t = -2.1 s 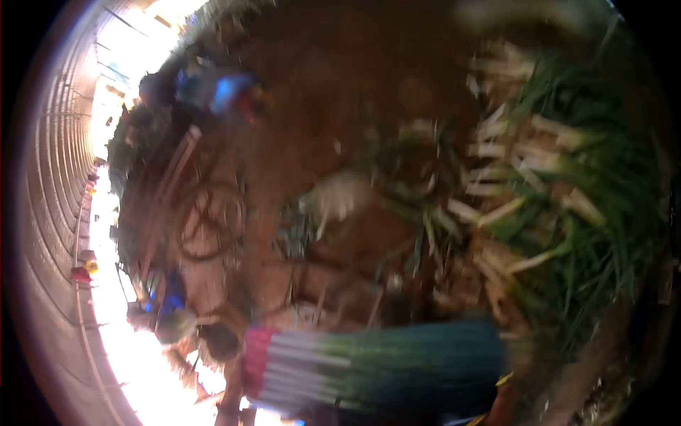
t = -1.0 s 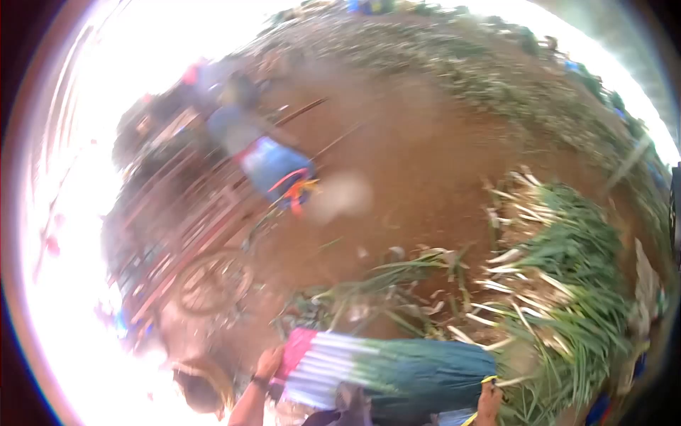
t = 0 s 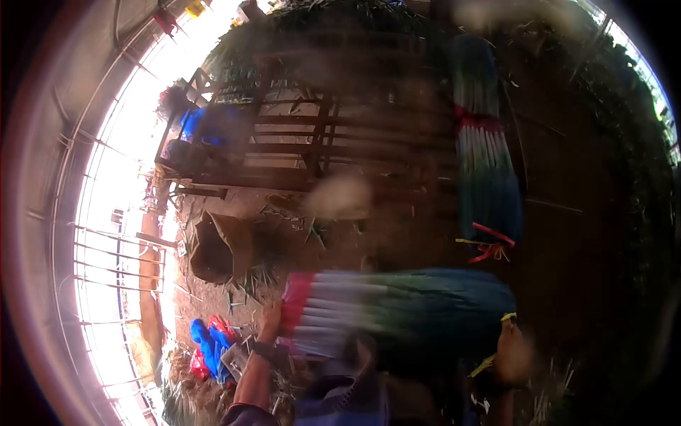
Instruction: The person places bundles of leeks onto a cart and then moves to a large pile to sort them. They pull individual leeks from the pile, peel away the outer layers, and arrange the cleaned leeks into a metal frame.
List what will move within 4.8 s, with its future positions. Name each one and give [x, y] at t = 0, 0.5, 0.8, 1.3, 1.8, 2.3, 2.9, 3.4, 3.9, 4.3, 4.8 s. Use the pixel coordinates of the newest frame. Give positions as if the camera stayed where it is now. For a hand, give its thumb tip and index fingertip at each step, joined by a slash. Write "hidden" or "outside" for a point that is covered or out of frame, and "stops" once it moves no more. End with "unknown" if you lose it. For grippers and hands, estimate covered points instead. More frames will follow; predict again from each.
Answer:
bundle of leeks in blue mesh bag: [396, 317] [370, 220] [369, 190] [384, 169] [421, 124] [460, 106] [437, 127] [436, 120] [424, 126] stops
left hand: [277, 298]/[280, 305] [246, 243]/[253, 254] [245, 240]/[251, 248] [258, 181]/[253, 199] [347, 82]/[334, 87] [445, 51]/[442, 52] [365, 154]/[361, 157] [343, 191]/[340, 193] [330, 262]/[330, 265] [337, 360]/[340, 361] [410, 344]/[414, 343]
right hand: [508, 321]/[503, 328] [480, 195]/[475, 203] [465, 144]/[465, 158] [477, 155]/[476, 170] [529, 171]/[518, 179] [474, 154]/[470, 161] [477, 187]/[475, 193] [436, 161]/[443, 154] [423, 207]/[432, 198] [432, 252]/[435, 254] [376, 234]/[379, 235]

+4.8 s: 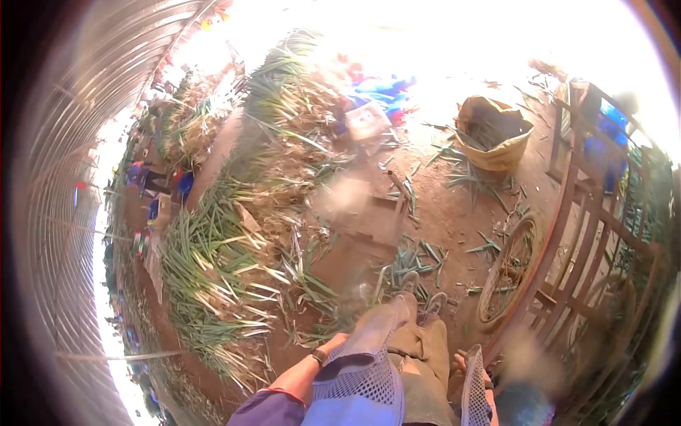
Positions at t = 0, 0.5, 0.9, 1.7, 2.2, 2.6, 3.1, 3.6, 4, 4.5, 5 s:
left hand: [351, 339]/[351, 340] [363, 299]/[365, 300] [411, 194]/[414, 200] [422, 199]/[415, 203] [424, 217]/[417, 220] [419, 190]/[421, 203] [388, 165]/[390, 171] [396, 167]/[403, 168] [351, 144]/[357, 145] [324, 152]/[329, 151] [340, 129]/[345, 129]
right hand: [458, 355]/[456, 352] [445, 347]/[441, 346] [415, 333]/[413, 328] [446, 302]/[435, 304] [494, 246]/[503, 261] [501, 237]/[505, 243] [468, 129]/[470, 135] [424, 81]/[427, 89] [374, 72]/[376, 82] [313, 73]/[318, 86] [322, 85]/[327, 91]

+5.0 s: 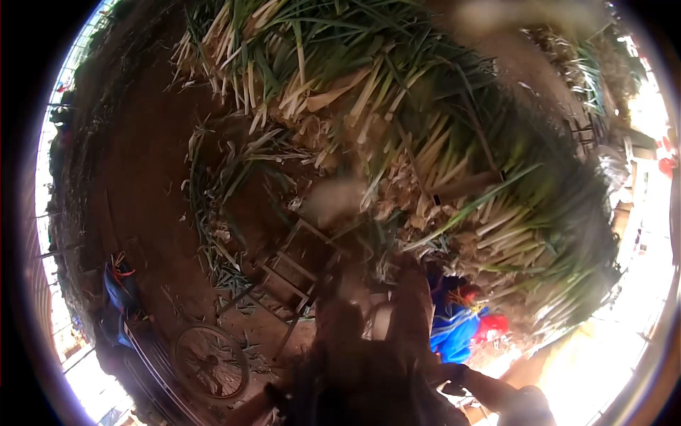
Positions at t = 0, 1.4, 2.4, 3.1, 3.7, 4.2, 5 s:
metal bundling frame: [319, 250] [301, 262] [302, 258] [292, 256] [288, 262] [285, 268] [305, 269]
left hand: [317, 379]/[320, 378] [304, 291]/[312, 297] [304, 290]/[307, 294] [305, 291]/[307, 292] [307, 294]/[309, 294] [306, 294]/[308, 294] [308, 289]/[309, 288]
right hand: [431, 376]/[422, 370] [404, 228]/[410, 226] [392, 224]/[395, 221] [370, 209]/[377, 208] [347, 224]/[355, 222] [341, 231]/[347, 225] [384, 312]/[381, 314]

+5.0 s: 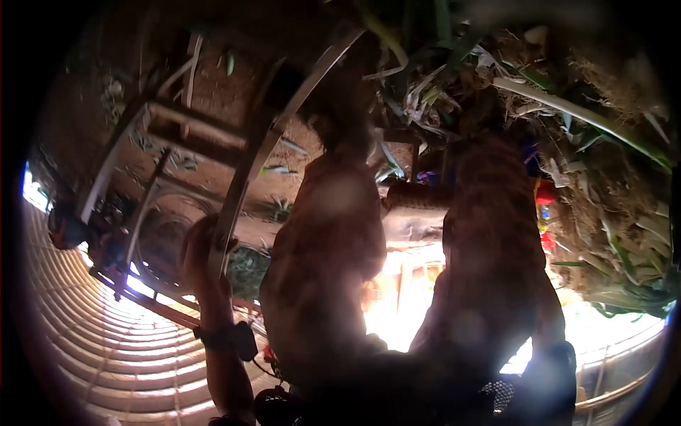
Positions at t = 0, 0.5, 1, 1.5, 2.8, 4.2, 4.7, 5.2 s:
metal bundling frame: [202, 138] [196, 151] [200, 80] [172, 60] [180, 42] stops
small square stool: [410, 192] [421, 158] hidden hidden hidden hidden hidden hidden
single long peeled leek: [591, 119] [591, 119] [591, 119] [591, 119] [651, 140] hidden hidden hidden
left hand: [202, 229]/[208, 213] [195, 222]/[199, 203] [196, 260]/[193, 241] [141, 198]/[141, 173] outside [611, 390]/[634, 363] [654, 317]/[664, 282] [651, 328]/[664, 290]
right hand: [403, 271]/[395, 260] [479, 214]/[465, 204] [465, 319]/[470, 308] [442, 253]/[443, 246] [571, 94]/[588, 85] unknown

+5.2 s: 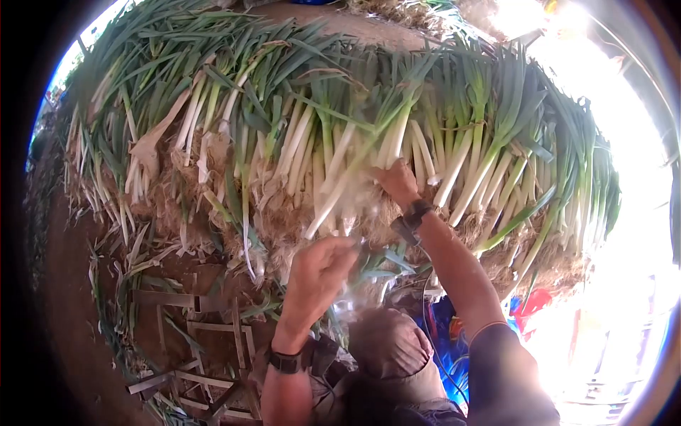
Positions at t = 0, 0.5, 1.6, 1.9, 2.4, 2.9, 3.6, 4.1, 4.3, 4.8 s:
handful of leeks with roots: [392, 138] [438, 158] [414, 202] [421, 202] [420, 199] [444, 258] [396, 424] outside outside outside
left hand: [352, 251]/[353, 243] [376, 257]/[374, 243] [417, 275]/[410, 270] [423, 276]/[419, 271] [422, 273]/[415, 269] [441, 330]/[440, 308] outside outside outside outside
right hand: [374, 163]/[395, 161] [453, 204]/[437, 193] [468, 191]/[477, 195] [488, 174]/[492, 174] [462, 189]/[465, 190] [432, 305]/[424, 312] [392, 345]/[398, 323] [334, 392]/[333, 368] [290, 365]/[293, 347] [325, 395]/[326, 389]

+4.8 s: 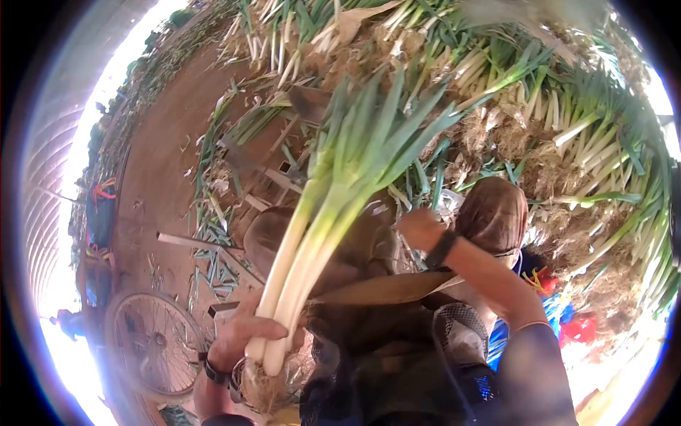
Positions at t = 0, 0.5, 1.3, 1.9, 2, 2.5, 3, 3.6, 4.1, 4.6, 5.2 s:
handful of leeks with roots: [325, 208] [335, 270] [471, 157] [478, 177] [466, 184] [236, 85] [57, 237] [87, 144] [209, 72] [233, 88] [117, 147]
left hand: [282, 330]/[299, 300] [267, 355]/[284, 334] [470, 198]/[451, 166] [471, 197]/[462, 176] [463, 198]/[453, 173] [224, 69]/[211, 49] unknown
right hand: [401, 232]/[405, 229] [308, 311]/[276, 291] [472, 154]/[476, 113] [574, 22]/[569, 29] [611, 31]/[611, 39] [523, 134]/[536, 98] [407, 97]/[403, 63] [293, 180]/[283, 164] [347, 171]/[359, 165] [333, 162]/[335, 145] [378, 199]/[380, 185]

